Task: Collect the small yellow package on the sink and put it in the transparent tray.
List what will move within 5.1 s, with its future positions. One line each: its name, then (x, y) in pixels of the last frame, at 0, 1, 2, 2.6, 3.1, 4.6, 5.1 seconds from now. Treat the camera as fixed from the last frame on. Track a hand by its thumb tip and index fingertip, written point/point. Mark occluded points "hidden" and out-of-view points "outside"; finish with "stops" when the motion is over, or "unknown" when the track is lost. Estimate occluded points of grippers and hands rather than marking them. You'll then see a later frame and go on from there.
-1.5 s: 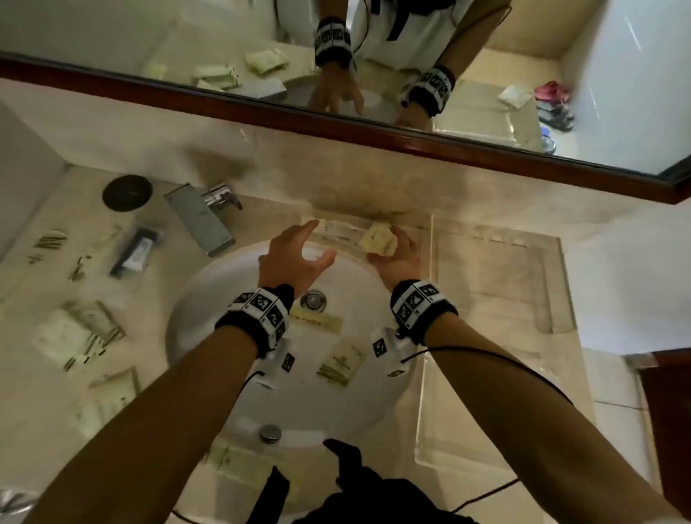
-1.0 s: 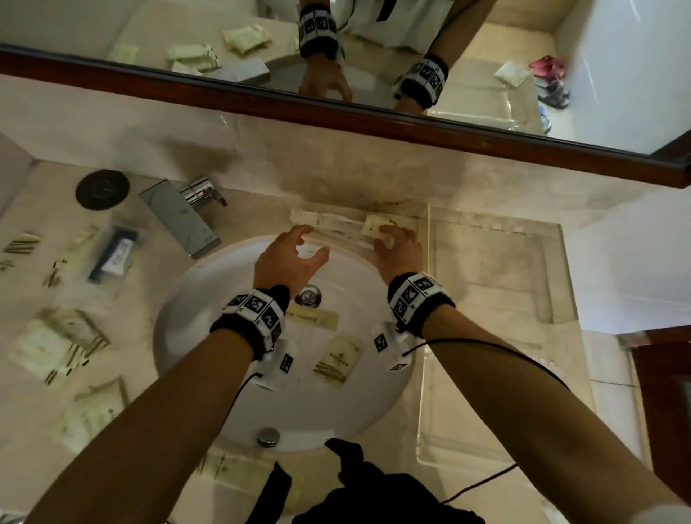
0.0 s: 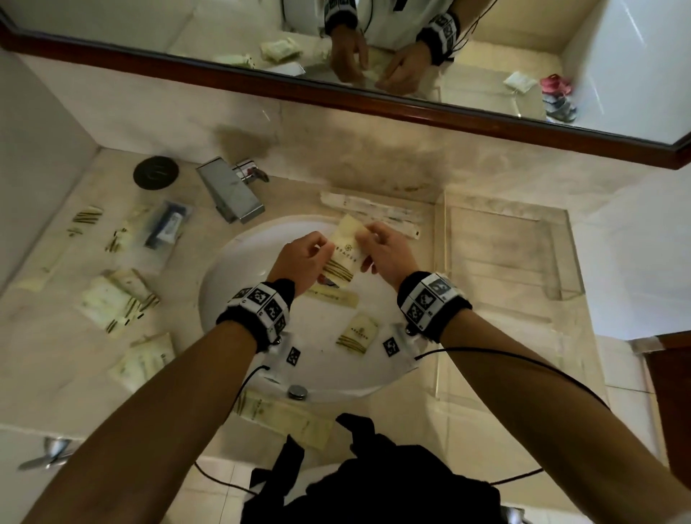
small yellow striped sachet: (343, 251) (309, 262) (289, 269) (301, 259) (316, 258) (484, 361) (472, 359)
small yellow striped sachet: (357, 334) (357, 334) (338, 336) (340, 301) (357, 274) (510, 359) (492, 334)
left hand: (332, 244)/(329, 257) (302, 262)/(297, 273) (282, 269)/(278, 278) (293, 261)/(288, 271) (312, 257)/(307, 257) (460, 348)/(454, 325) (446, 348)/(443, 327)
right hand: (359, 231)/(354, 239) (348, 319)/(368, 310) (351, 330)/(356, 325) (343, 309)/(358, 309) (367, 281)/(370, 276) (509, 358)/(519, 365) (493, 333)/(498, 338)

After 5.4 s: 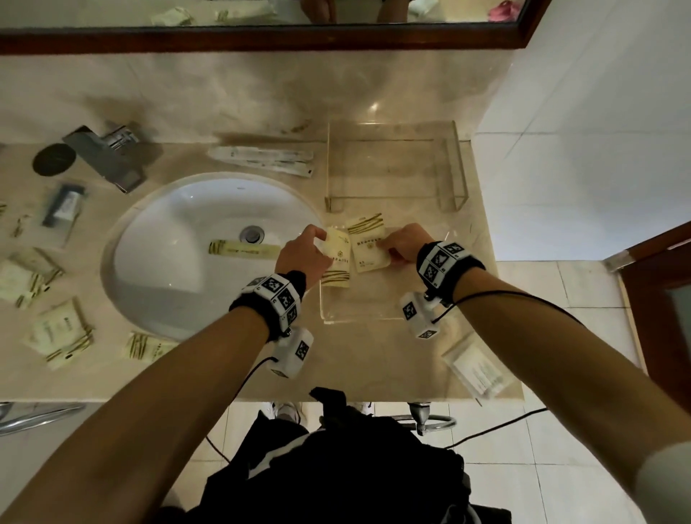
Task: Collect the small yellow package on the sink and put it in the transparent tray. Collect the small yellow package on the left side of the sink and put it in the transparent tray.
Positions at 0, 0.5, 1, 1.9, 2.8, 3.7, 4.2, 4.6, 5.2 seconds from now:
small yellow striped sachet: (336, 257) (346, 263) (350, 271) (344, 261) (341, 256) stops
small yellow striped sachet: (369, 242) (385, 264) (385, 268) (375, 258) stops
small pale yellow packet: (63, 328) (63, 328) (63, 328) (63, 328) (63, 328) (63, 328) (72, 326) (60, 318) (98, 300)
small pale yellow packet: (39, 342) (39, 342) (39, 342) (39, 342) (39, 342) (39, 342) (39, 342) (39, 342) (88, 334)
left hand: (330, 261)/(327, 241) (345, 272)/(337, 239) (339, 285)/(347, 251) (342, 266)/(340, 231) (153, 263)/(143, 246) (55, 340)/(36, 308) (52, 330)/(40, 319) (45, 318)/(24, 314) (59, 329)/(50, 302)
right hand: (377, 245)/(383, 250) (394, 265)/(402, 252) (391, 279)/(384, 241) (375, 266)/(387, 232) (193, 262)/(210, 232) (77, 321)/(99, 293) (74, 326)/(94, 301) (61, 319)/(69, 311) (99, 297)/(104, 299)

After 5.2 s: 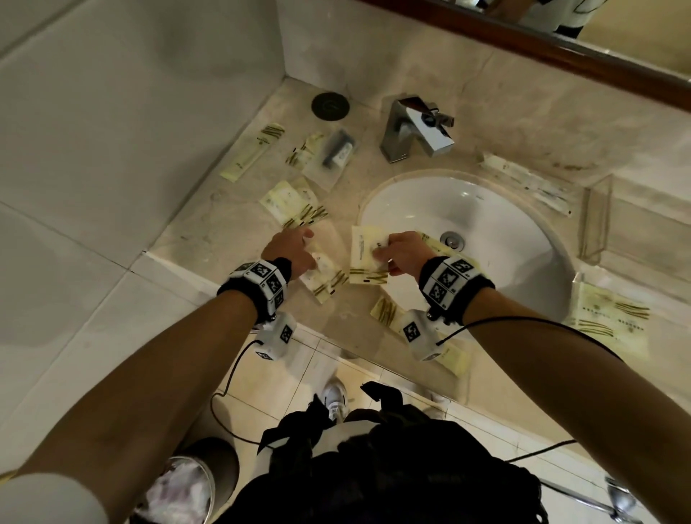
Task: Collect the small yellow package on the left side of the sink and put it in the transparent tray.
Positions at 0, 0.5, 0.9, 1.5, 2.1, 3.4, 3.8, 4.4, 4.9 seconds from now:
small pale yellow packet: (368, 255) (374, 260) (388, 252) (449, 226) (579, 263) outside outside outside outside
small pale yellow packet: (323, 277) (328, 280) (353, 239) (409, 226) (492, 242) (645, 310) (640, 299) stops
left hand: (316, 264)/(309, 235) (316, 263)/(315, 253) (337, 234)/(333, 241) (401, 236)/(390, 235) (482, 241)/(477, 247) (619, 299)/(618, 303) (619, 288)/(612, 291) (627, 286)/(620, 290) (621, 285)/(617, 288)
right hand: (374, 254)/(375, 257) (380, 257)/(384, 262) (392, 251)/(394, 249) (437, 228)/(434, 226) (516, 257)/(510, 251) (689, 342)/(672, 341) (674, 339)/(678, 337) (690, 347)/(683, 339) outside/(686, 335)

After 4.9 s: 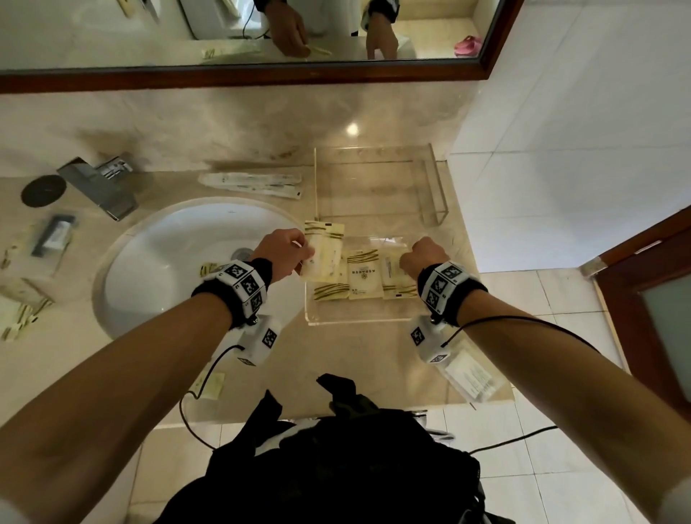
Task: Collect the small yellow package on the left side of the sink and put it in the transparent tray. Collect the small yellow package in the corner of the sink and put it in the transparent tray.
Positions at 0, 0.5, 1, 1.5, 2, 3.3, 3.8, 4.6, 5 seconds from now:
small pale yellow packet: (396, 272) (368, 266) (324, 255) (324, 255) (324, 255) hidden hidden hidden hidden
small pale yellow packet: (323, 252) (324, 263) (325, 272) (324, 273) (326, 273) hidden hidden hidden hidden
small yellow and white packet: (10, 316) (10, 316) (10, 316) (10, 316) (10, 316) (10, 316) (10, 316) (14, 314) (13, 301)
left hand: (312, 248)/(307, 253) (314, 260)/(310, 265) (307, 268)/(307, 253) (308, 263)/(312, 250) (293, 236)/(283, 219) outside outside outside (3, 306)/outside
right hand: (405, 262)/(412, 256) (335, 273)/(338, 272) (338, 277)/(343, 280) (337, 271)/(346, 275) (328, 250)/(341, 232) (32, 291)/(51, 262) (30, 288)/(47, 266) (22, 293)/(34, 282) (16, 305)/(17, 306)

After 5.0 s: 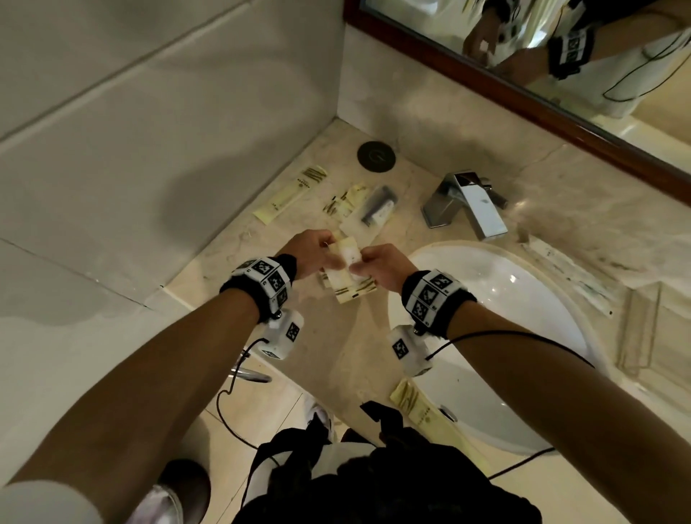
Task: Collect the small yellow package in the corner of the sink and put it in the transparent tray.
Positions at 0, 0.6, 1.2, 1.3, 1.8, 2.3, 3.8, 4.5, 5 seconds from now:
small yellow and white packet: (348, 263) (395, 272) (410, 280) (422, 286) (535, 340) (668, 428) (690, 475) outside outside
small yellow and white packet: (343, 290) (339, 269) (371, 277) (383, 278) (500, 331) (623, 398) (647, 432) outside (665, 463)
left hand: (343, 265)/(340, 256) (338, 258)/(316, 237) (364, 270)/(368, 256) (376, 273)/(382, 260) (501, 330)/(514, 303) (632, 413)/(627, 385) (643, 430)/(644, 423) (690, 495)/outside (648, 476)/(673, 455)
right hand: (352, 271)/(350, 271) (399, 273)/(399, 276) (414, 279)/(415, 286) (428, 286)/(428, 296) (533, 349)/(529, 333) (665, 433)/(655, 414) (688, 461)/(688, 475) outside outside

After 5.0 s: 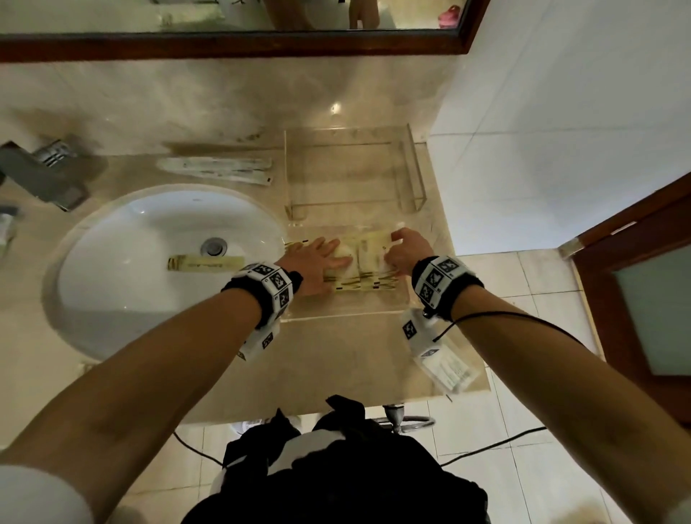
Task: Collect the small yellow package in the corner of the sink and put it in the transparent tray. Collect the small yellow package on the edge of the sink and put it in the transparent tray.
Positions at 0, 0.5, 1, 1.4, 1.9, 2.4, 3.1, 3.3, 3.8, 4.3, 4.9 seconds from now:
small yellow and white packet: (377, 260) (375, 262) (373, 257) (343, 266) hidden hidden hidden hidden hidden hidden hidden
small yellow and white packet: (344, 266) (345, 266) (341, 263) (303, 271) hidden hidden hidden hidden hidden hidden hidden
clear bag with dark razor and white tube: (5, 227) (5, 227) (5, 227) (5, 227) (5, 227) (5, 227) outside (1, 240) (4, 289) stops
left hand: (331, 285)/(349, 256) (333, 286)/(352, 252) (339, 278)/(347, 231) (281, 247)/(274, 214) (105, 259)/(91, 238) outside outside outside outside outside outside
right hand: (386, 254)/(387, 241) (380, 276)/(377, 238) (371, 271)/(375, 229) (312, 239)/(317, 198) (155, 244)/(160, 205) (41, 268)/(50, 233) (6, 256)/(19, 231) (3, 257)/(23, 234) outside/(8, 220) outside/(17, 220) outside/(14, 224)

